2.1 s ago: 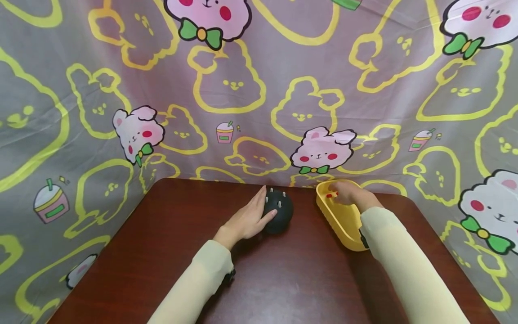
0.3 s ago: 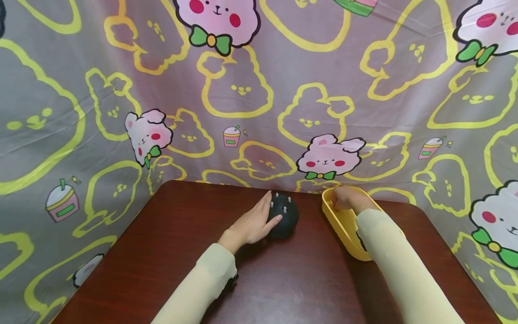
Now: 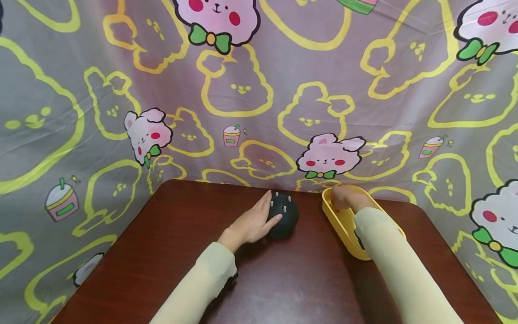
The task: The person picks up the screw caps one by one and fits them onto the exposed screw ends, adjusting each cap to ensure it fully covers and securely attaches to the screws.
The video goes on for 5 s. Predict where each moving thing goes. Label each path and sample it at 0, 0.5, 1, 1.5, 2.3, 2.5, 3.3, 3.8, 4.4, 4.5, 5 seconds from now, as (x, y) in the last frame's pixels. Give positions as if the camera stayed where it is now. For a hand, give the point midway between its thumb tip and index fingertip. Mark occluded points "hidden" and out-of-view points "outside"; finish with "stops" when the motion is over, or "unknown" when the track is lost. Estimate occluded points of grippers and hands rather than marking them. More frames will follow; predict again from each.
small red screw cap: hidden hidden hidden (334, 200) (333, 201) (333, 201) (322, 197) (313, 195) (303, 195) (301, 196) (294, 195)
right hand: (338, 207) (336, 205) (334, 203) (334, 202) (333, 201) (333, 200) (321, 197) (312, 196) (300, 197) (299, 198) (294, 197)

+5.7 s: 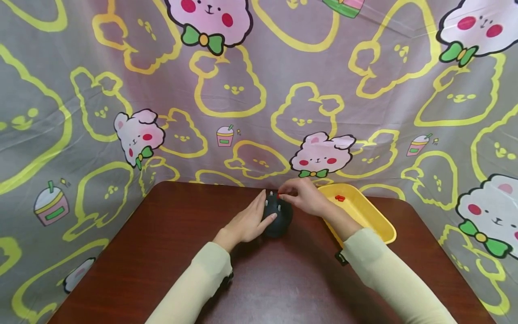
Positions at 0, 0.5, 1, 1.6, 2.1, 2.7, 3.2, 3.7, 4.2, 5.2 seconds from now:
small red screw cap: (279, 193) (274, 196) (269, 198) (267, 203) stops
right hand: (278, 196) (273, 197) (268, 199) (265, 203) (265, 204) (274, 204) (285, 202) (301, 199) (312, 193) (328, 192)

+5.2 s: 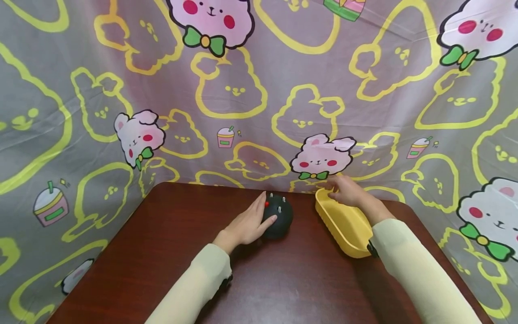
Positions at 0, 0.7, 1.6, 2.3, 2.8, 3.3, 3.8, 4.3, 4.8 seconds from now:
small red screw cap: hidden hidden hidden hidden hidden (339, 214) (338, 207) (333, 201) (328, 201)
right hand: (329, 193) (334, 194) (342, 201) unknown

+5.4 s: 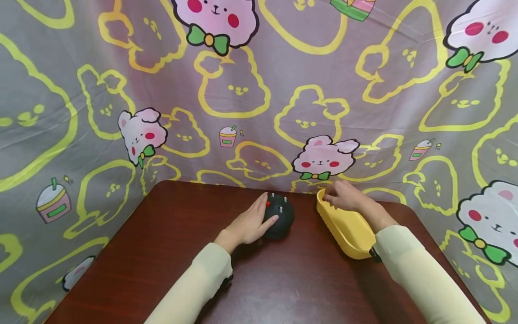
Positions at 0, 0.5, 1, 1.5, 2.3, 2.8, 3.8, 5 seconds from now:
small red screw cap: (324, 199) (319, 195) (309, 191) (297, 188) (280, 188) (274, 191) stops
right hand: (325, 200) (319, 195) (308, 192) (295, 189) (278, 190) (272, 192) (270, 196) (297, 192)

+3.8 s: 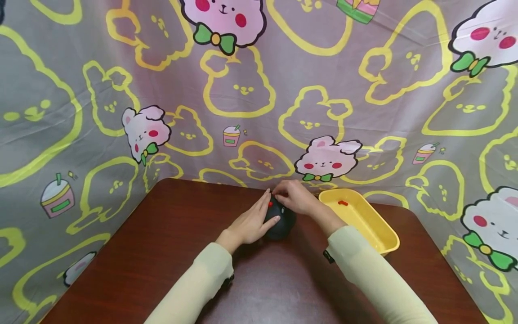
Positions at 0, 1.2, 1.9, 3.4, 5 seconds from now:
right hand: (273, 196) (300, 193) (320, 194) (337, 197) (345, 207)

